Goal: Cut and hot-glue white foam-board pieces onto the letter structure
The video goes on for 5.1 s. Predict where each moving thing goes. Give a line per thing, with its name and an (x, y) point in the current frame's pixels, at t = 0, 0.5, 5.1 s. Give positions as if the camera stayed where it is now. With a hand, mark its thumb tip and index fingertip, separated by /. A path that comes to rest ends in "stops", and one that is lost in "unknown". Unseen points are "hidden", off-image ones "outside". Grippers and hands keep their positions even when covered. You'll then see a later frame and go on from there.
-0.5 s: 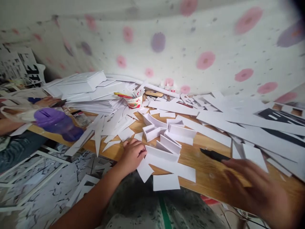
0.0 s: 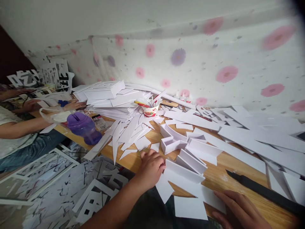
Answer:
left hand: (163, 165)/(162, 169) (159, 163)/(161, 162) unknown

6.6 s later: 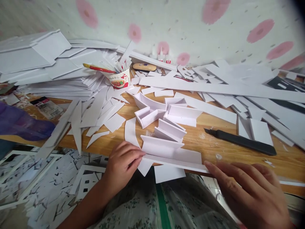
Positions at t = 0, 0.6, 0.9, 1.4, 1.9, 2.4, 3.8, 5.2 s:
long white foam-board strip: (205, 168) (213, 166) (227, 178) (184, 186) (164, 204) (135, 202) (131, 197) (129, 194)
left hand: (140, 154)/(145, 155) (145, 156)/(150, 154) (152, 168)/(162, 168) (115, 193)/(126, 185) unknown
right hand: (222, 177)/(206, 164) (223, 171)/(213, 159) (245, 182)/(236, 175) (262, 184)/(253, 177) (218, 159)/(209, 155) (194, 167)/(192, 154) (181, 155)/(172, 144) (183, 158)/(172, 141)

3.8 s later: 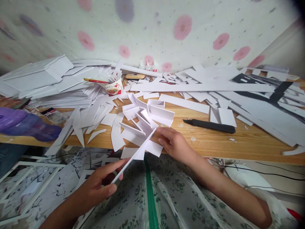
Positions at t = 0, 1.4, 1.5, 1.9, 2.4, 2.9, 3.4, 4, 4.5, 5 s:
long white foam-board strip: (122, 172) (120, 170) (119, 171) (118, 171) (117, 172) (117, 174) (116, 174) (117, 172) (116, 175) (111, 181)
black utility knife: (210, 125) (210, 125) (210, 125) (210, 125) (210, 125) (210, 125) (210, 125) (205, 125) (174, 158) (170, 157)
left hand: (117, 182)/(128, 159) (117, 178)/(130, 156) (119, 178)/(131, 155) (122, 168)/(131, 152) (121, 168)/(130, 152) (123, 167)/(132, 152) (123, 165)/(131, 152) (123, 163)/(131, 151) (123, 164)/(132, 151) (123, 165)/(132, 152)
right hand: (161, 139)/(153, 132) (163, 142)/(154, 130) (163, 143)/(154, 130) (161, 143)/(153, 129) (162, 143)/(154, 129) (163, 144)/(153, 135) (160, 144)/(151, 136) (200, 127)/(198, 119) (167, 153)/(159, 142) (162, 149)/(154, 140)

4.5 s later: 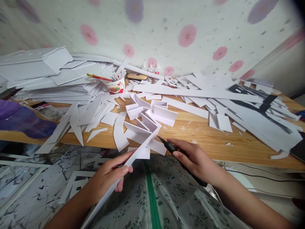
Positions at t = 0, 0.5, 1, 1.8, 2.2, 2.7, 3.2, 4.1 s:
long white foam-board strip: (120, 176) (116, 182) (116, 180) (164, 175) (165, 178) (163, 182) (163, 180) (93, 133)
black utility knife: (181, 159) (176, 158) (176, 157) (229, 153) (222, 152) (216, 153) (210, 153) (230, 129)
left hand: (129, 164)/(135, 152) (129, 165)/(135, 152) (130, 166)/(136, 152) (182, 167)/(183, 151) (183, 169)/(185, 153) (184, 167)/(185, 152) (183, 166)/(183, 151) (117, 116)/(119, 97)
right hand: (175, 153)/(165, 143) (169, 150)/(160, 140) (168, 149)/(159, 139) (225, 154)/(216, 146) (224, 156)/(221, 151) (220, 157)/(216, 151) (217, 160)/(211, 154) (211, 132)/(206, 124)

